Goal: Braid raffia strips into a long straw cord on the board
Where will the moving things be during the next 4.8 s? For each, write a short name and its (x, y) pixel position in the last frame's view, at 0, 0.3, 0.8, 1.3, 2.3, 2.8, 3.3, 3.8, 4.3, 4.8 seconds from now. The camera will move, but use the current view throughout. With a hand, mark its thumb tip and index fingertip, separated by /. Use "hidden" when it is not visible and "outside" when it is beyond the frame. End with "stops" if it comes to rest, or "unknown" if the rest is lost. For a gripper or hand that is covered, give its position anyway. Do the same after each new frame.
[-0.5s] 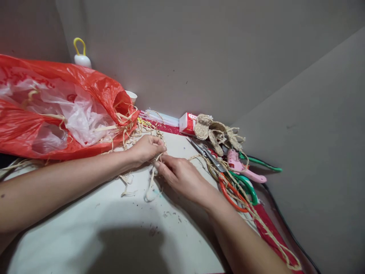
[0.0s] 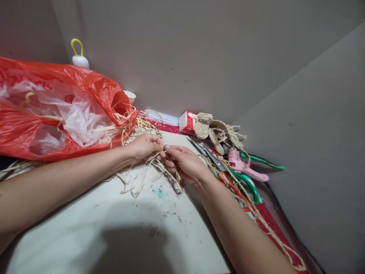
braided raffia cord: (165, 162) (165, 164) (163, 162) (162, 163) (160, 163) (164, 173) (164, 159) (165, 163) stops
left hand: (165, 148)/(164, 148) (165, 149)/(165, 149) (167, 147)/(165, 149) (165, 146)/(166, 152) (157, 152)/(161, 159) (160, 163)/(164, 164) (160, 139)/(159, 144) (166, 153)/(168, 156) (164, 153)/(162, 156) (165, 155)/(158, 155)
right hand: (162, 147)/(162, 156) (162, 148)/(163, 158) (161, 152)/(163, 157) (162, 146)/(165, 158) (161, 153)/(163, 161) (158, 152)/(167, 165) (168, 148)/(171, 154) (165, 151)/(165, 158) (164, 154)/(166, 159) (162, 154)/(166, 162)

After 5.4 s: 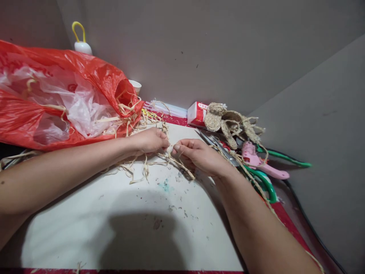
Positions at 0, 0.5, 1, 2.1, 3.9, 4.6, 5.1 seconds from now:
braided raffia cord: (171, 156) (168, 149) (167, 151) (168, 156) hidden (158, 170) (158, 171)
loose raffia strip: hidden hidden hidden hidden (120, 124) (128, 90) (147, 97)
right hand: (172, 147)/(174, 154) (165, 151)/(164, 162) (157, 171)/(156, 174) (170, 146)/(171, 150) (119, 110)/(115, 111) (136, 78)/(139, 82) (154, 95)/(154, 97)

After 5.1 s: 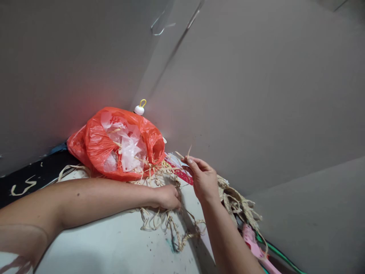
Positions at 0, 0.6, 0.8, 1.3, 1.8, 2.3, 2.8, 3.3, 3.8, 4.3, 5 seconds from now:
braided raffia cord: (173, 222) (173, 222) (172, 222) (176, 222) (179, 223) (180, 222) (179, 221) stops
loose raffia strip: (181, 157) (162, 167) (167, 169) (195, 213) (190, 215) (189, 209) (187, 207) (189, 204) (190, 204) hidden hidden
left hand: (180, 210)/(182, 212) (180, 210)/(180, 211) (181, 209)/(180, 210) (185, 206)/(184, 208) (187, 205)/(185, 207) (187, 204)/(185, 207) (187, 204)/(185, 207) (188, 204)/(186, 208) (188, 202)/(187, 209) (186, 201)/(185, 207) (184, 201)/(181, 206)
right hand: (188, 159)/(185, 158) (166, 175)/(163, 170) (169, 170)/(170, 171) (204, 199)/(202, 201) (192, 214)/(194, 220) (189, 209)/(192, 216) (191, 208)/(186, 208) (188, 203)/(186, 204) (186, 205)/(184, 202) (184, 203)/(189, 205) (186, 201)/(191, 207)

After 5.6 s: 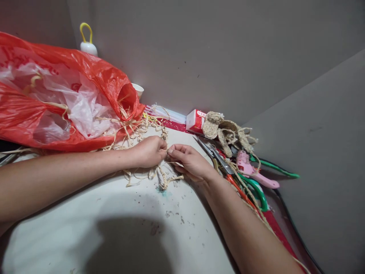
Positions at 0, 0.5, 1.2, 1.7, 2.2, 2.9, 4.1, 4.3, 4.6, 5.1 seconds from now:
braided raffia cord: (163, 170) (168, 164) (169, 165) (174, 162) (173, 162) (172, 162) (160, 161) (161, 162) (155, 168) (183, 146)
left hand: (164, 154)/(162, 159) (169, 158)/(171, 167) (174, 162)/(179, 162) (175, 153)/(177, 156) (170, 151)/(167, 158) (171, 154)/(169, 158) (169, 132)/(162, 132) (169, 132)/(162, 132) (166, 127)/(160, 127) (166, 134)/(160, 133)
right hand: (165, 150)/(174, 156) (166, 151)/(174, 158) (172, 151)/(180, 155) (174, 150)/(179, 154) (171, 154)/(177, 155) (175, 154)/(182, 163) (192, 174)/(198, 192) (185, 140)/(182, 148) (166, 205)/(178, 213) (229, 151)/(236, 161)

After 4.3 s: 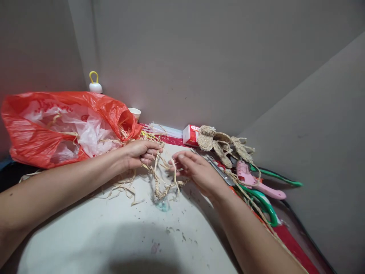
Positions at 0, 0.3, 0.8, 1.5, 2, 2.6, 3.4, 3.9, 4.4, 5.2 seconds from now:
braided raffia cord: (157, 177) (152, 182) (179, 160) (176, 167) (163, 164) (163, 164) (164, 166) (165, 168) (164, 166) (165, 170)
left hand: (163, 149)/(156, 149) (160, 145)/(155, 145) (161, 151)/(155, 150) (165, 169)/(163, 172) (166, 169)/(162, 172) (165, 171)/(161, 175) (162, 180)/(164, 183) (164, 159)/(164, 163) (164, 168)/(163, 177) (165, 172)/(162, 178)
right hand: (177, 156)/(176, 163) (163, 218)/(176, 227) (225, 163)/(233, 173) (203, 144)/(197, 142) (161, 172)/(163, 176) (163, 170)/(175, 176) (161, 171)/(172, 179) (163, 168)/(164, 173) (164, 170)/(167, 178) (166, 174)/(170, 181)

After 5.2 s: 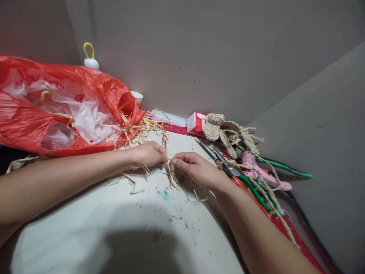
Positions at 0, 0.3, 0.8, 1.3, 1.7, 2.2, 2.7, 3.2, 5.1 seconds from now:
left hand: (168, 161)/(165, 166) (170, 158)/(168, 165) (173, 157)/(164, 163) (173, 157)/(170, 164) (176, 161)/(171, 169) (169, 164)/(166, 169) (171, 166)/(174, 173) (174, 164)/(173, 169) (140, 157)/(146, 161)
right hand: (170, 162)/(173, 170) (167, 159)/(167, 168) (169, 166)/(168, 170) (159, 206)/(168, 219) (168, 152)/(171, 165) (167, 157)/(179, 167) (167, 156)/(177, 169) (167, 153)/(173, 164) (174, 158)/(177, 163)

